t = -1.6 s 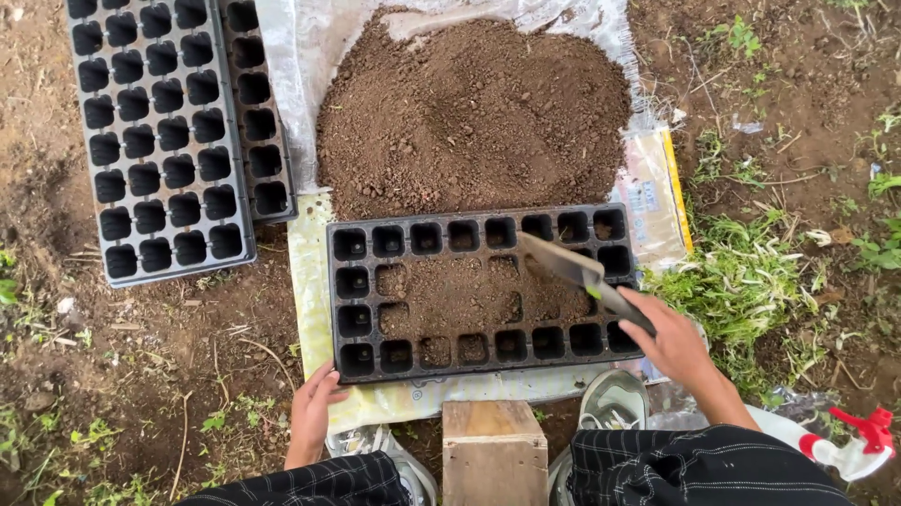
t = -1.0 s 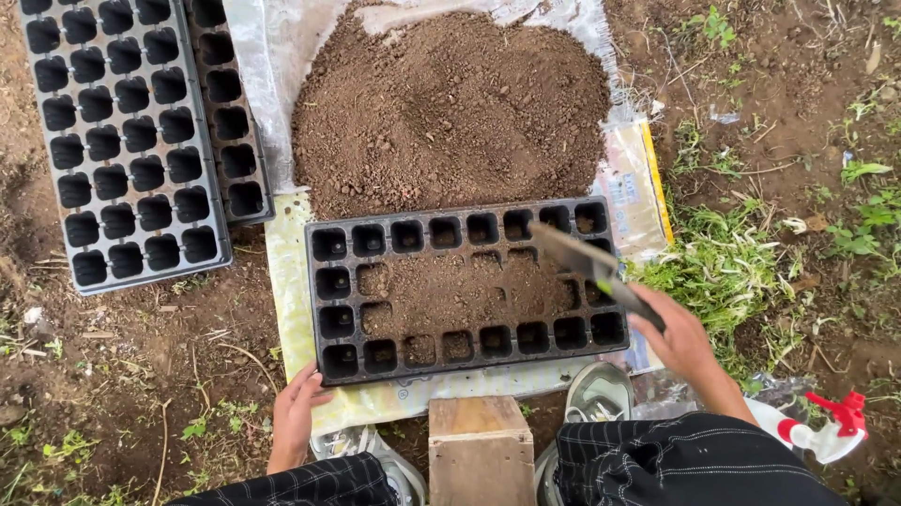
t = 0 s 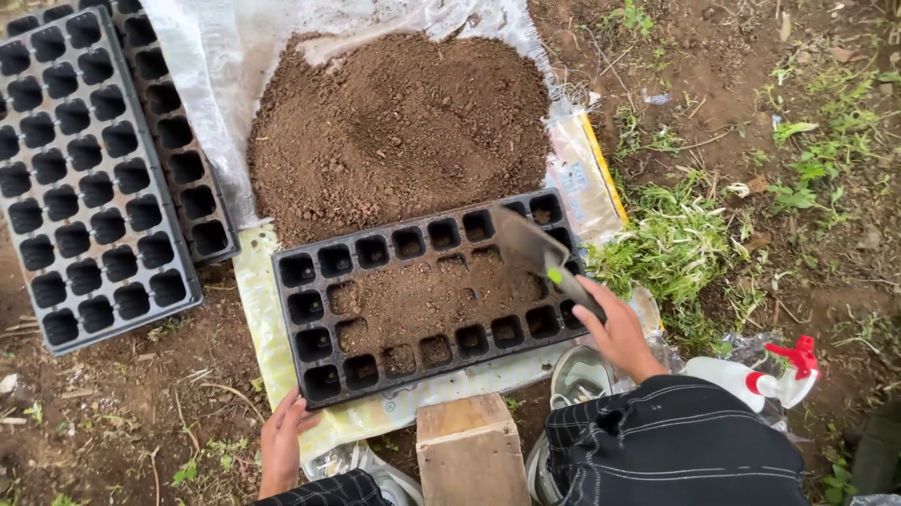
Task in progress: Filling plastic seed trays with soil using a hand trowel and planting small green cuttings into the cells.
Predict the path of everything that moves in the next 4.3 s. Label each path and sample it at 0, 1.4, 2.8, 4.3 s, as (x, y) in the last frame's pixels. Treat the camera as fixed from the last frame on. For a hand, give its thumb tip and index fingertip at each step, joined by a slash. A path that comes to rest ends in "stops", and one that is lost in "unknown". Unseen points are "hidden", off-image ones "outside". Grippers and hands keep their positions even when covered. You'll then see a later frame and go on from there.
grey hand trowel with green spot: (550, 263) (491, 314) (402, 175) (505, 285)
right hand: (576, 310)/(577, 279) (543, 332)/(526, 306) (442, 199)/(434, 185) (557, 315)/(538, 286)

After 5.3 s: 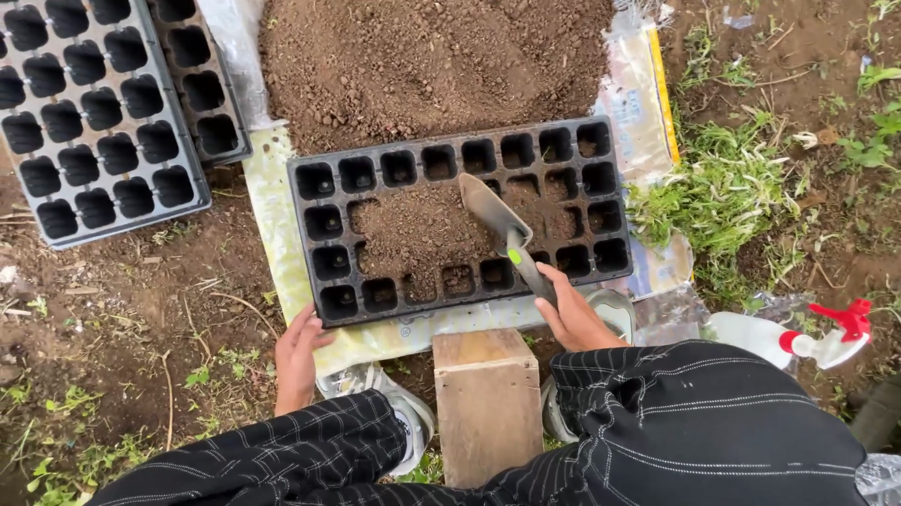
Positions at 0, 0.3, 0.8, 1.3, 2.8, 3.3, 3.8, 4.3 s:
grey hand trowel with green spot: (511, 239) (468, 241) (428, 255) (498, 215) (471, 304) (435, 243) (412, 289) (415, 238)
right hand: (538, 300)/(535, 261) (506, 294)/(495, 258) (483, 292)/(464, 268) (533, 270)/(523, 233) (542, 318)/(510, 299) (491, 267)/(469, 249) (477, 301)/(449, 288) (479, 263)/(451, 238)

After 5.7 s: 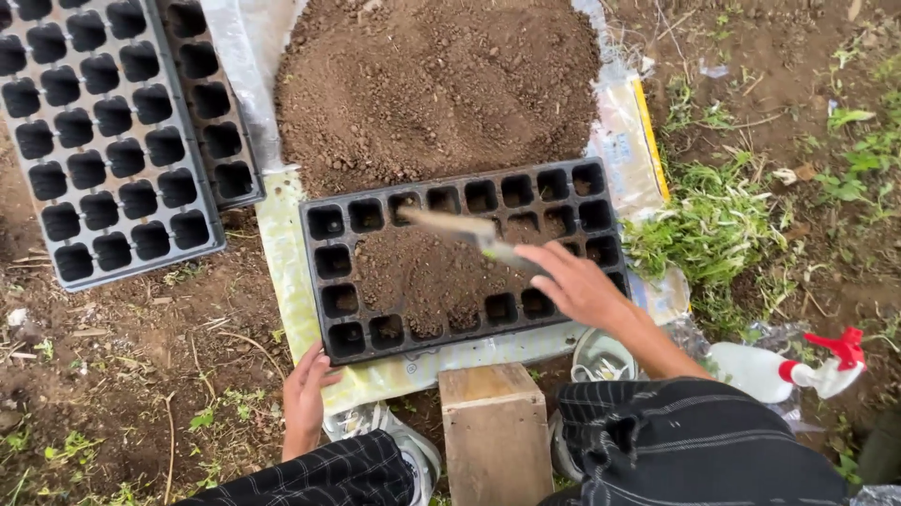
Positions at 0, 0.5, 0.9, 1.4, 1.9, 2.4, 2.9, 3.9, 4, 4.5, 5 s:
grey hand trowel with green spot: (483, 238) (507, 216) (498, 280) (532, 275) (443, 268) (430, 313) (419, 230) (439, 308) (462, 258) (483, 88) (487, 68)
right hand: (537, 276)/(518, 249) (550, 256)/(538, 226) (549, 314)/(531, 286) (588, 305)/(567, 278) (491, 304)/(476, 273) (490, 335)/(466, 309) (467, 269)/(453, 237) (502, 324)/(476, 300) (522, 291)/(498, 266) (509, 130)/(508, 114) (520, 104)/(510, 89)

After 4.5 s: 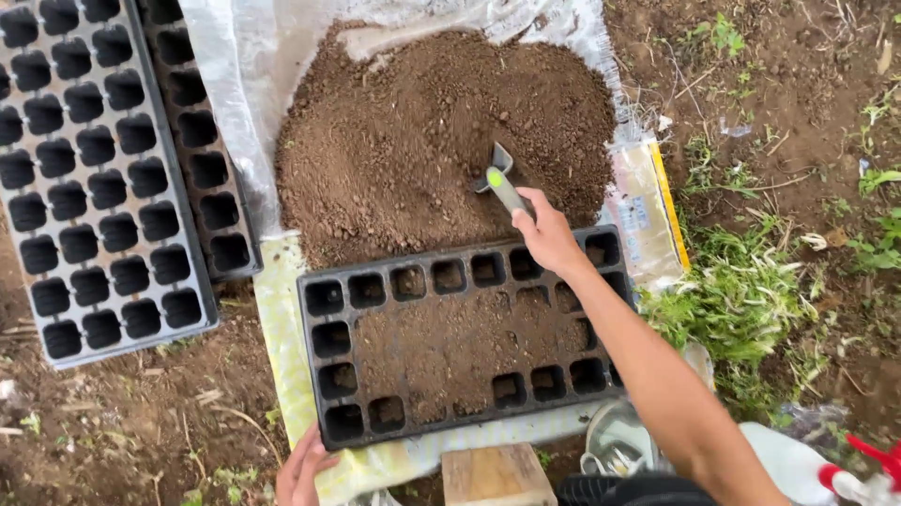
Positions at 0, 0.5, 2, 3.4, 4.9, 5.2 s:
grey hand trowel with green spot: (493, 171) (497, 154) (648, 332) (475, 311) (486, 306) (495, 305)
small green plant sprig: hidden hidden (526, 322) (526, 322) (605, 341) (756, 337)
left hand: (320, 445)/(319, 424) (318, 443)/(316, 425) (286, 439)/(290, 411) (489, 353)/(492, 371) (497, 346)/(499, 364) (502, 349)/(510, 364)
right hand: (521, 217)/(520, 196) (532, 193)/(521, 174) (673, 398)/(678, 364) (569, 319)/(569, 313) (627, 325)/(629, 311) (747, 339)/(749, 329)

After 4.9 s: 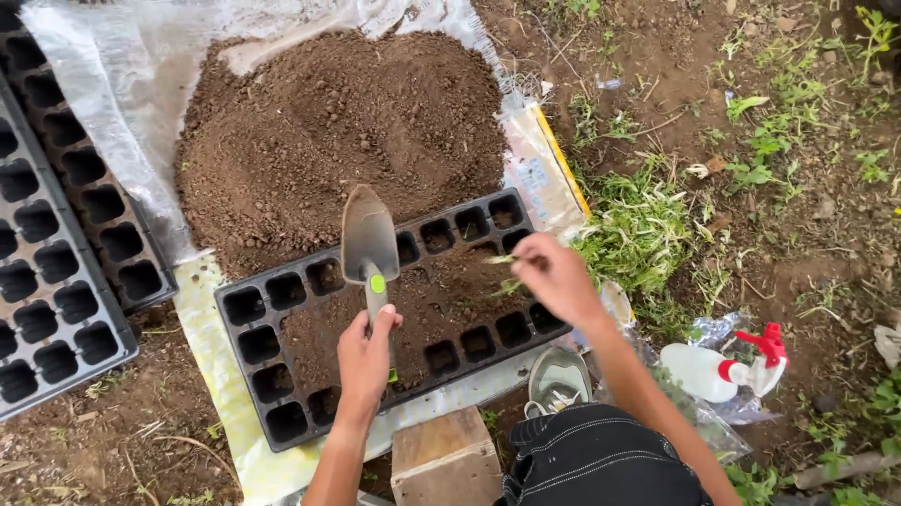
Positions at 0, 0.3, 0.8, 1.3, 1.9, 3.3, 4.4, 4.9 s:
grey hand trowel with green spot: (373, 271) (380, 269) (401, 262) (529, 130) (434, 87) (523, 281) (439, 336) (521, 277)
small green plant sprig: (504, 287) (634, 255) hidden hidden hidden hidden hidden hidden
left hand: (388, 306)/(398, 323) (392, 307)/(406, 321) (417, 305)/(435, 297) (301, 289)/(319, 274) (228, 344)/(230, 338) (242, 367)/(222, 357) (244, 364)/(220, 355) (252, 366)/(226, 357)
right hand: (513, 265)/(514, 253) (622, 257)/(626, 249) (426, 344)/(418, 309) (547, 171)/(546, 159) (454, 118)/(454, 113) (542, 327)/(546, 296) (476, 376)/(463, 347) (539, 321)/(541, 291)

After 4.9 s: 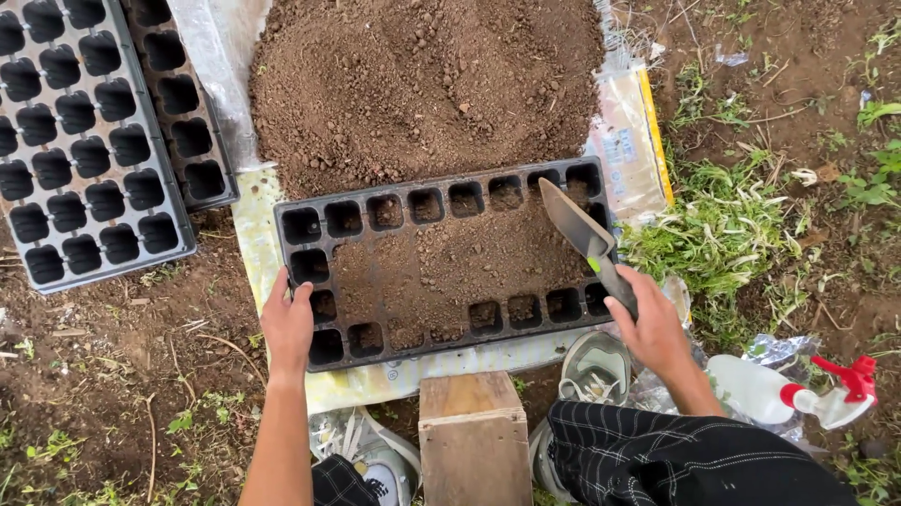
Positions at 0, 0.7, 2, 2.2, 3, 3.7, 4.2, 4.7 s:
grey hand trowel with green spot: (593, 252) (476, 265) (504, 275) (596, 250) (515, 280) (428, 278) (375, 280) (386, 283)
left hand: (312, 285)/(286, 270) (312, 282)/(286, 268) (317, 285)/(290, 268) (315, 284)/(290, 266) (310, 286)/(285, 269) (289, 278)/(279, 269) (241, 286)/(271, 271) (237, 289)/(271, 272)
right hand: (603, 301)/(611, 270) (497, 313)/(496, 283) (534, 322)/(530, 292) (601, 301)/(608, 273) (540, 331)/(538, 299) (461, 320)/(453, 290) (420, 312)/(402, 283) (428, 317)/(414, 288)

